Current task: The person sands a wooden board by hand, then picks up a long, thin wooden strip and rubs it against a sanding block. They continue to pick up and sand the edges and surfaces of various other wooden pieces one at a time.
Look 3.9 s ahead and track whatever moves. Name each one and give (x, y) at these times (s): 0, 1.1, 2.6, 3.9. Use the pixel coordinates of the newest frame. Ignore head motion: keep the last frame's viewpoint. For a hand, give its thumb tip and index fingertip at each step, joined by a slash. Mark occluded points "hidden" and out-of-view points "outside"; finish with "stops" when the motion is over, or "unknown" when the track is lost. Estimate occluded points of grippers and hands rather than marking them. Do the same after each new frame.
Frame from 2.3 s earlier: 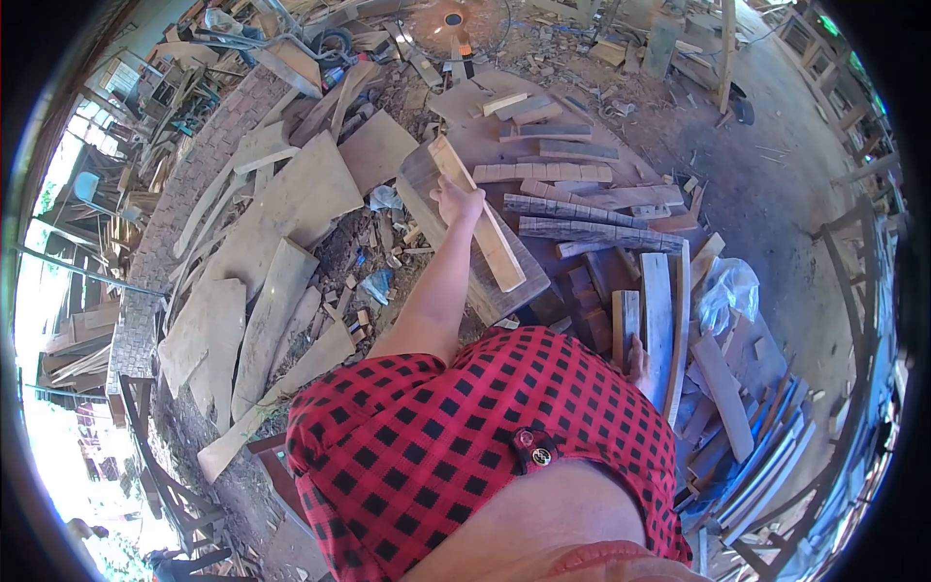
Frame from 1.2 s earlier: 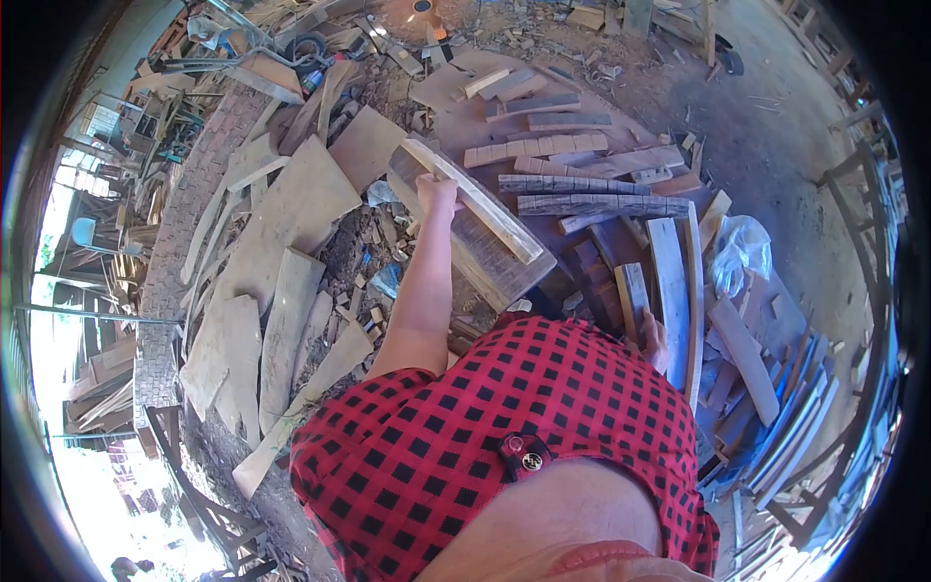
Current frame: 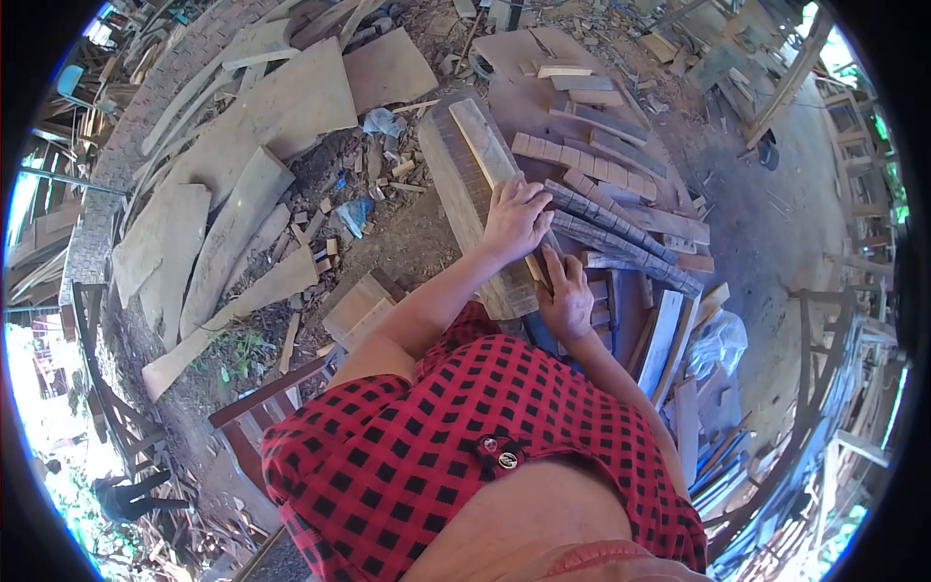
wooden sanding block: (540, 253) (539, 263) (487, 149) (479, 122)
left hand: (550, 215)/(548, 193) (550, 234)/(547, 213) (495, 120)/(494, 111) (480, 92)/(480, 89)
right hand: (543, 287)/(547, 246) (539, 300)/(544, 257) (489, 172)/(487, 133) (475, 140)/(473, 105)

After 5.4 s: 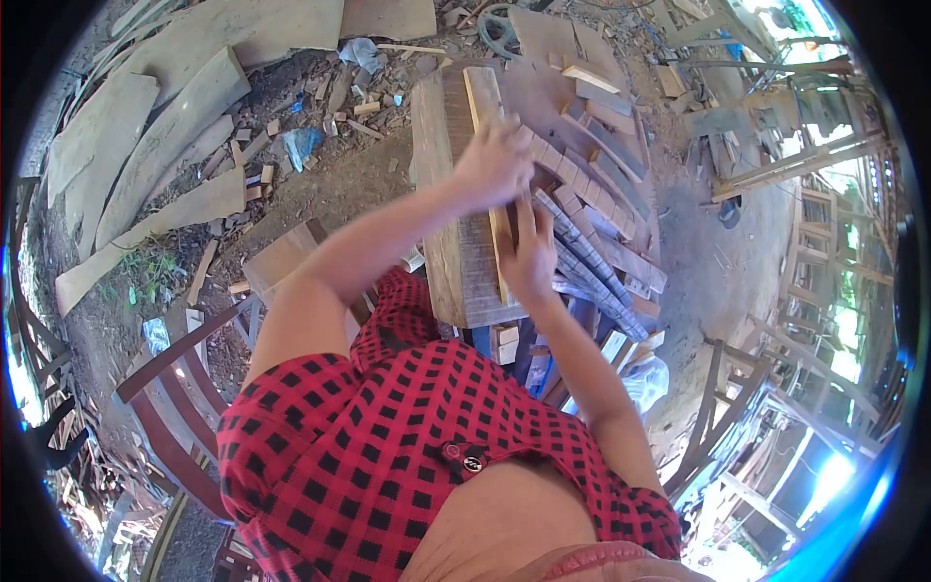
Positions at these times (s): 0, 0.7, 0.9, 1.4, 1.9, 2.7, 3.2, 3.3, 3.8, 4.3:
wooden sanding block: (512, 211) (500, 129) (492, 98) (523, 312) (499, 117) (519, 306) (483, 97) (485, 102) (519, 308) (505, 109)
left hand: (526, 171)/(522, 157) (515, 99)/(515, 94) (505, 65)/(502, 63) (544, 285)/(544, 267) (513, 89)/(512, 85) (535, 279)/(536, 264) (495, 63)/(493, 59) (496, 68)/(494, 64) (538, 281)/(540, 265) (518, 76)/(514, 75)
right hand: (503, 235)/(522, 195) (497, 152)/(510, 113) (492, 121)/(502, 84) (514, 336)/(535, 307) (496, 137)/(509, 99) (511, 332)/(528, 300) (480, 121)/(490, 83) (482, 129)/(493, 89) (509, 333)/(530, 302) (502, 132)/(515, 92)

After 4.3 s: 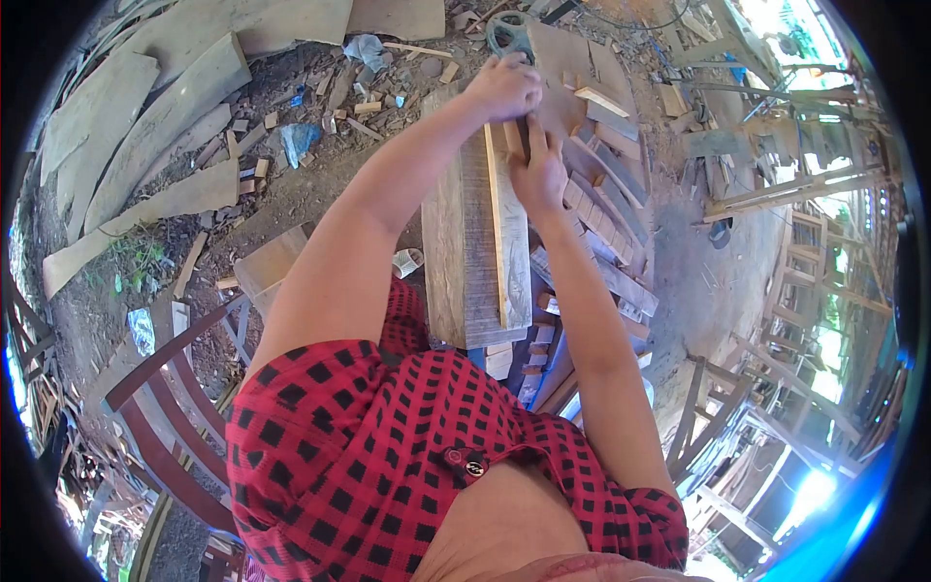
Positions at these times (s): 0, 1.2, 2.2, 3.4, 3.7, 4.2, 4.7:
wooden sanding block: (521, 131) (516, 128) (510, 159) (527, 140) (526, 170) (527, 326) (505, 121)
left hand: (537, 98)/(531, 95) (533, 92)/(529, 89) (524, 124)/(525, 118) (539, 105)/(539, 101) (542, 131)/(538, 125) (545, 299)/(547, 284) (518, 83)/(517, 83)
right hand: (516, 155)/(534, 115) (510, 150)/(526, 113) (504, 187)/(519, 145) (523, 160)/(539, 122) (522, 187)/(541, 150) (517, 348)/(538, 320) (502, 144)/(515, 103)

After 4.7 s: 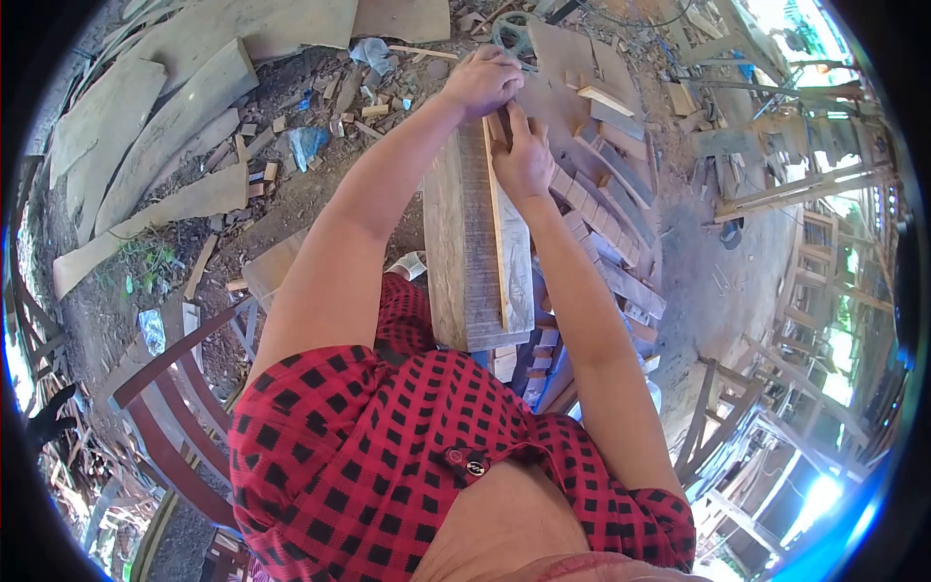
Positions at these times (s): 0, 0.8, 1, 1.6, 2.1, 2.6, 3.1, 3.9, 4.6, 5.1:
long pale wooden board: (509, 211) (509, 211) (509, 211) (509, 211) (509, 211) (509, 211) (509, 211) (496, 209) (568, 293) (615, 434)
wooden sanding block: (503, 122) (522, 297) (525, 187) (524, 263) (519, 229) (516, 189) (488, 286) (575, 343) (573, 358) (563, 373)
left hand: (515, 83)/(515, 83) (533, 267)/(535, 255) (532, 153)/(530, 147) (542, 235)/(540, 224) (536, 194)/(535, 184) (530, 152)/(527, 149) (545, 277)/(553, 265) (528, 195)/(540, 155) (607, 284)/(625, 241) (641, 419)/(670, 386)
right hand: (500, 146)/(512, 104) (509, 326)/(529, 291) (510, 211)/(528, 171) (514, 296)/(534, 263) (511, 253)/(530, 216) (507, 214)/(527, 178) (517, 337)/(543, 303) (583, 418)/(611, 406) (575, 431)/(603, 433) (567, 484)/(589, 460)

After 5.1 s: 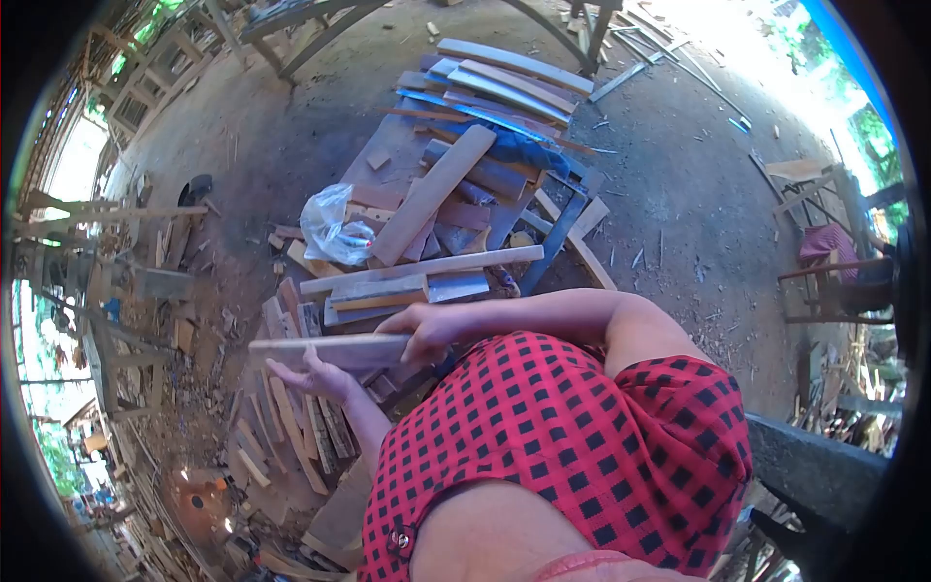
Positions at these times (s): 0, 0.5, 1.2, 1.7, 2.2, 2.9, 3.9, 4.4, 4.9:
long pale wooden board: (337, 351) (392, 346) (423, 300) (391, 286) (386, 284) (376, 295) stops
left hand: (306, 347)/(267, 359) (302, 380)/(295, 376) (333, 352)/(332, 348) (327, 347)/(311, 340) (311, 374)/(283, 376) (349, 473)/(330, 480) (350, 461)/(344, 469) stops
right hand: (409, 362)/(378, 343) (474, 325)/(438, 309) (480, 248)/(483, 229) (441, 243)/(439, 213) (441, 246)/(446, 218) (394, 310)/(374, 272) (411, 303)/(377, 270) stops

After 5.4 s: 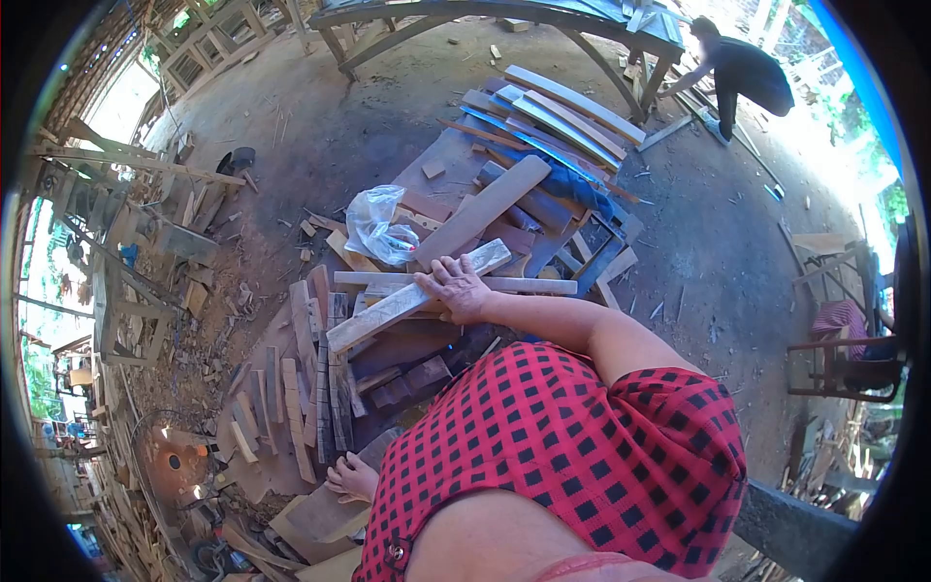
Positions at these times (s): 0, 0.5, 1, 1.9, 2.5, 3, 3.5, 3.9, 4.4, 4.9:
long pale wooden board: (417, 294) (419, 293) (417, 295) (408, 299) (415, 296) (418, 293) (419, 292) (416, 292) (421, 290) (396, 288)
right hand: (447, 318)/(419, 275) (446, 318)/(419, 275) (445, 319)/(419, 275) (435, 316)/(415, 275) (440, 318)/(416, 273) (444, 319)/(420, 273) (439, 307)/(414, 274) (435, 304)/(416, 271) (465, 293)/(451, 257) (473, 280)/(457, 259)

